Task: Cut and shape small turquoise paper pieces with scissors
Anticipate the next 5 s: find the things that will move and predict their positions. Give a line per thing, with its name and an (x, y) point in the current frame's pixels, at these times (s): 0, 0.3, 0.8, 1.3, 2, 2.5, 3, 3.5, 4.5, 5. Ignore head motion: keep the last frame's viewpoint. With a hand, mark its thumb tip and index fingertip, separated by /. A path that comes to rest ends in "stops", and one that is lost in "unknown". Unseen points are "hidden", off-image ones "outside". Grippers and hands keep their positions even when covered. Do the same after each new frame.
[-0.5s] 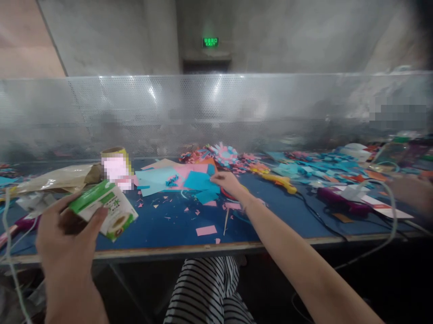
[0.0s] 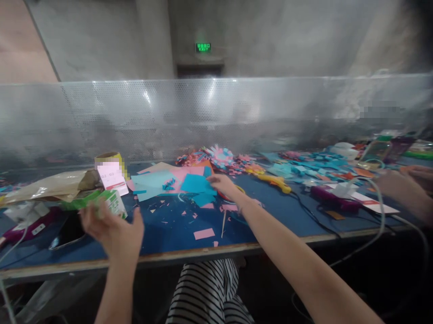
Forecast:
left hand: (139, 209)/(108, 193) (200, 185)/(202, 180) (204, 182)/(203, 186) (205, 182)/(204, 185) (202, 183)/(206, 179) (202, 180)/(206, 179) (208, 181)/(206, 175) (207, 183)/(205, 175) (205, 179)/(204, 172) (206, 179)/(205, 174)

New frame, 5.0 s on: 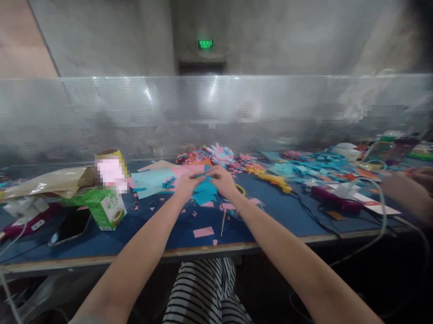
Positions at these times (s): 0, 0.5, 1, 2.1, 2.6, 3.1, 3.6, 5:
left hand: (206, 178)/(205, 172) (205, 177)/(205, 173) (205, 176)/(204, 173) (205, 177)/(204, 176) (207, 178)/(206, 177) stops

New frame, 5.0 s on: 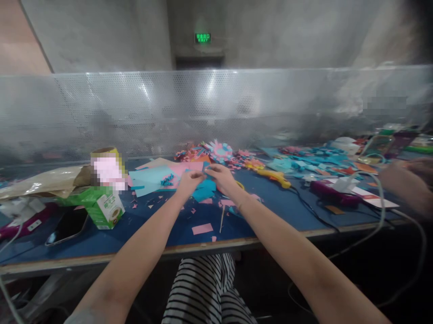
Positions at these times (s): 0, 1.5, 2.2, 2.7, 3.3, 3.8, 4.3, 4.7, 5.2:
left hand: (206, 177)/(205, 177) (201, 175)/(203, 175) (201, 169)/(200, 171) (205, 174)/(204, 176) (209, 175)/(208, 175) (205, 174)/(204, 170) (204, 173)/(203, 169) stops
right hand: (205, 170)/(207, 169) (208, 169)/(208, 172) (206, 175)/(198, 169) (213, 170)/(202, 166) (213, 173)/(207, 173) (210, 175)/(205, 173) (208, 172)/(204, 173) (205, 173)/(203, 175) (204, 173)/(204, 169)

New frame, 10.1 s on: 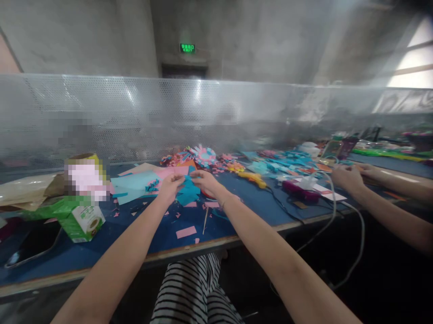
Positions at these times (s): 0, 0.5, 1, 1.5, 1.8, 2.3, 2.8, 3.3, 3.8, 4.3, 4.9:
small turquoise paper piece: (187, 181) (199, 173) (223, 172) (221, 172) (222, 172) stops
left hand: (187, 179)/(183, 176) (198, 175)/(194, 171) (223, 173)/(218, 170) (220, 171)/(213, 167) (222, 171)/(213, 167) (228, 171)/(221, 167) (226, 173)/(223, 167) (227, 172)/(223, 167) (224, 172)/(222, 169) (225, 171)/(222, 167) (226, 170)/(220, 171)
right hand: (191, 181)/(192, 175) (203, 174)/(205, 167) (232, 167)/(229, 166) (228, 172)/(229, 169) (227, 175)/(226, 169) (227, 173)/(229, 170) stops

